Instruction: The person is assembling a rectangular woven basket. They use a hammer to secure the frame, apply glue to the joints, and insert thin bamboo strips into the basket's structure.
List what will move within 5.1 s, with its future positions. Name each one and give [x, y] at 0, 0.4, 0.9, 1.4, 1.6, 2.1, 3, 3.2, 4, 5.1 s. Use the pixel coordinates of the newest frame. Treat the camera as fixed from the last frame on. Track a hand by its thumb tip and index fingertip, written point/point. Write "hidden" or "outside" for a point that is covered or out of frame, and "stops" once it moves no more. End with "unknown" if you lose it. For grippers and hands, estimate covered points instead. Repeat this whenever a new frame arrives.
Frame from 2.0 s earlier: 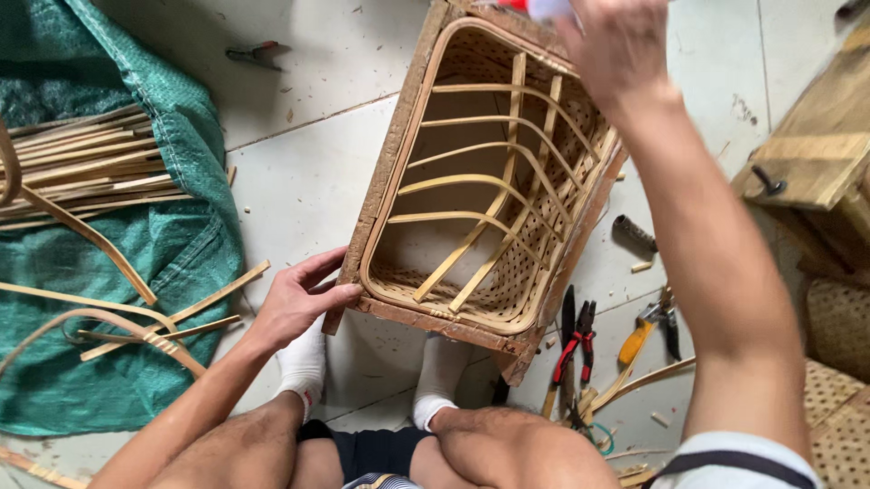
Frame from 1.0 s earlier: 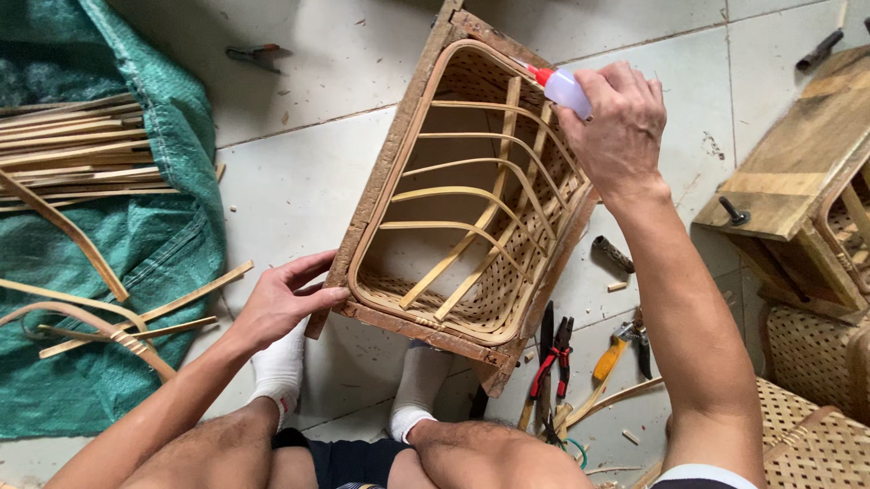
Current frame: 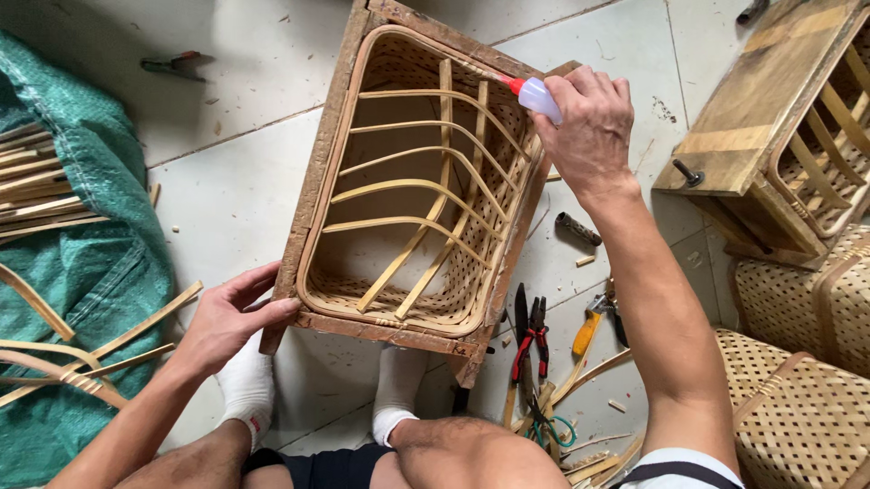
woven basket in wooden mold frame: [421, 183] [422, 181] [427, 181] [429, 186] [428, 186] [430, 192] [434, 204] [434, 205] [429, 215] [433, 208]
small glue bottle with red cap: [537, 96] [570, 137] [548, 185] [538, 214] [534, 215] [523, 261] [503, 328] [503, 355] [505, 358] [437, 350]
left hand: [289, 306]/[284, 265] [288, 308]/[282, 267] [290, 307]/[284, 266] [291, 310]/[286, 269] [291, 312]/[285, 270] [295, 311]/[289, 268] [301, 312]/[297, 268] [304, 309]/[301, 267] [323, 312]/[305, 254] [318, 313]/[305, 258]
right hand: [537, 112]/[547, 84] [565, 154]/[568, 150] [559, 180]/[537, 184] [550, 209]/[528, 220] [548, 209]/[526, 220] [532, 257]/[515, 267] [509, 328]/[498, 335] [504, 353]/[496, 351] [502, 367]/[513, 342] [439, 361]/[441, 335]

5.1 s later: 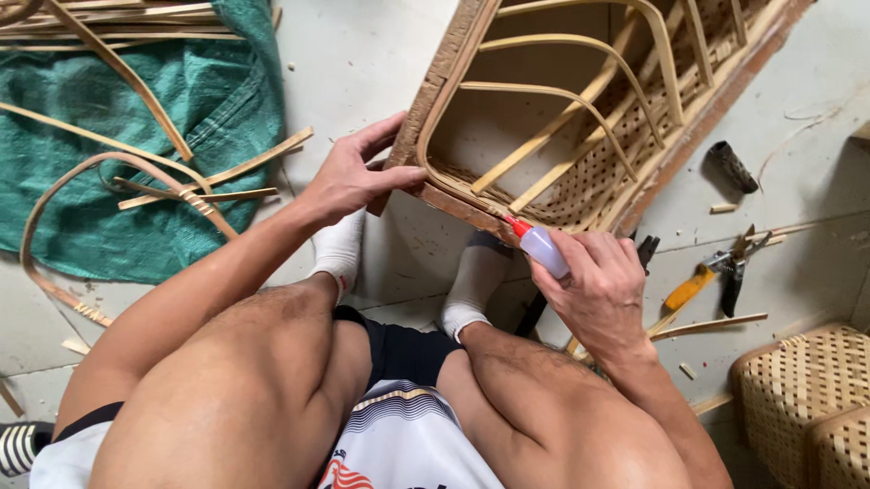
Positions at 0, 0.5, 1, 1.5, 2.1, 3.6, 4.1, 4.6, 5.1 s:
woven basket in wooden mold frame: [585, 82] [586, 67] [592, 55] [596, 69] [593, 64] [567, 66] stops
small glue bottle with red cap: [541, 249] [510, 237] [485, 225] [483, 95] [467, 92] outside outside outside [657, 145]
left hand: [418, 176]/[410, 114] [409, 179]/[409, 119] [408, 176]/[403, 119] [400, 173]/[403, 124] [399, 172]/[404, 123] [325, 106]/[333, 148] [297, 175]/[301, 170] [305, 214]/[298, 221] [294, 209]/[288, 223]
right hand: [538, 261]/[553, 233] [506, 247]/[520, 222] [484, 237]/[497, 211] [507, 91]/[478, 63] [494, 81]/[461, 58] outside outside outside [669, 144]/[640, 151]

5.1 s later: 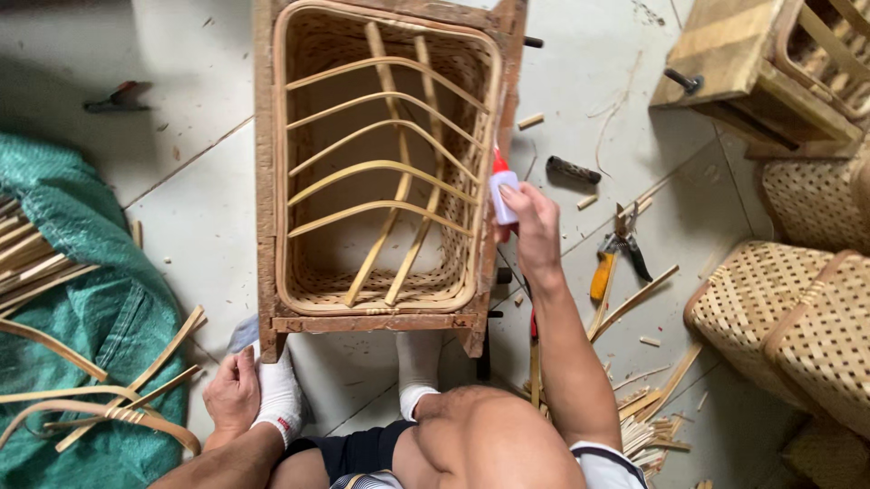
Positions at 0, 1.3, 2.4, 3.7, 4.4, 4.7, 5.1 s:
woven basket in wooden mold frame: [385, 163] [385, 163] [403, 115] [370, 116] [358, 124] [390, 129] [392, 133]
small glue bottle with red cap: [503, 193] [538, 306] [597, 123] outside outside outside [588, 77]
left hand: [248, 351]/[250, 363] [247, 342]/[245, 357] outside outside outside outside unknown
right hand: [508, 191]/[496, 200] [505, 271]/[491, 285] [541, 156]/[522, 148] [464, 19]/outside outside [561, 46]/[573, 27] [594, 91]/[611, 74]

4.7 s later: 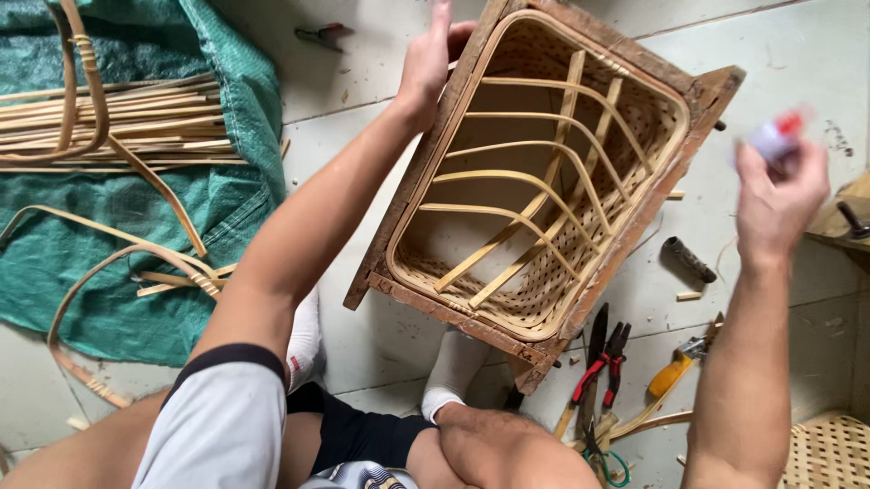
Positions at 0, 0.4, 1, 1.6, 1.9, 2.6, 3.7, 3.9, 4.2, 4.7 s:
woven basket in wooden mold frame: [533, 183] [531, 185] [527, 187] [496, 175] [511, 186] [693, 139] [515, 145] [527, 171] [519, 174] [525, 124]
small glue bottle with red cap: [772, 140] [759, 198] [732, 202] [783, 194] [812, 185] stops
right hand: [741, 157]/[763, 143] [743, 196]/[769, 186] [701, 208]/[737, 205] [718, 182]/[752, 190] [706, 127]/[672, 124] outside [530, 300]/[539, 286] [523, 349]/[544, 322] outside [542, 284]/[596, 254]

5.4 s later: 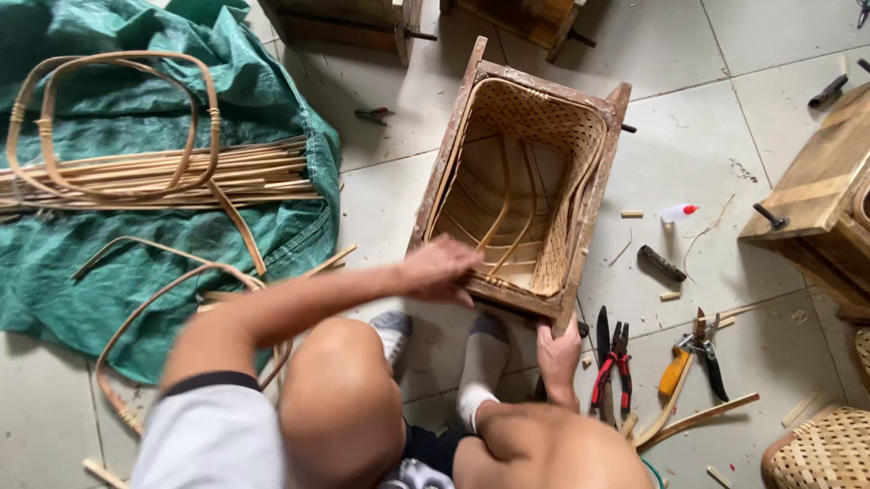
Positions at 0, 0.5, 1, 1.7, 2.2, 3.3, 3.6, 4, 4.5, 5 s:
woven basket in wooden mold frame: [523, 190] [504, 198] [492, 223] [493, 222] [493, 222] [483, 226] [480, 222] [479, 225] [479, 223] [474, 218]
red-handled pliers: [616, 364] [616, 364] [599, 373] [585, 367] [637, 360] [610, 328] stops
long knife with wooden handle: [604, 380] [604, 380] [604, 380] [604, 380] [604, 380] [576, 361] [627, 349] [582, 379] [580, 394] [598, 362]
left hand: [471, 285]/[473, 268] [468, 289]/[479, 279] [463, 319]/[473, 293] [481, 321]/[493, 295] [496, 312]/[494, 302] [501, 320]/[498, 322] [496, 320]/[498, 317] [496, 319]/[512, 302] [491, 320]/[509, 304] [487, 325]/[517, 300]
right hand: [545, 320]/[559, 303] [531, 334]/[544, 314] [582, 389]/[592, 379] [569, 386]/[593, 378] [602, 377]/[616, 378] [548, 359]/[543, 340] [562, 335]/[551, 327] [560, 366]/[550, 333] [558, 352]/[559, 359] [555, 325]/[559, 344]

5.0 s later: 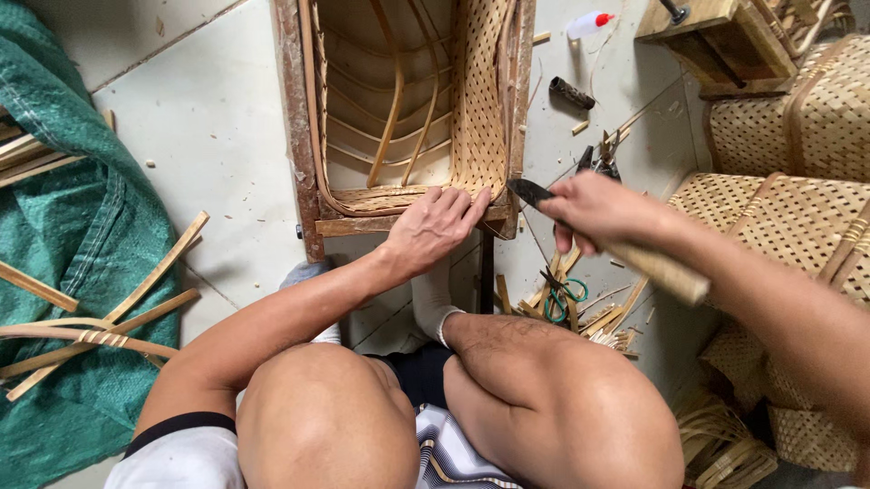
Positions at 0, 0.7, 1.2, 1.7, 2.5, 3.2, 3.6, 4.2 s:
woven basket in wooden mold frame: [401, 88] [406, 91] [399, 94] [421, 74] [424, 63] [409, 74] [406, 68] [402, 77]
long knife with wooden handle: [605, 238] [607, 209] [574, 265] [469, 250] [455, 272] [483, 11] outside outside
left hand: [456, 223]/[485, 185] [455, 220]/[485, 184] [452, 224]/[480, 186] [318, 160]/[277, 111] [356, 170]/[300, 117] [359, 162]/[283, 97] [352, 152]/[317, 93] [362, 147]/[281, 85]
right hand: [543, 205]/[550, 224] [536, 190]/[553, 211] [537, 226]/[540, 245] [437, 261]/[411, 218] [406, 259]/[391, 216] [424, 48]/[378, 31] outside outside

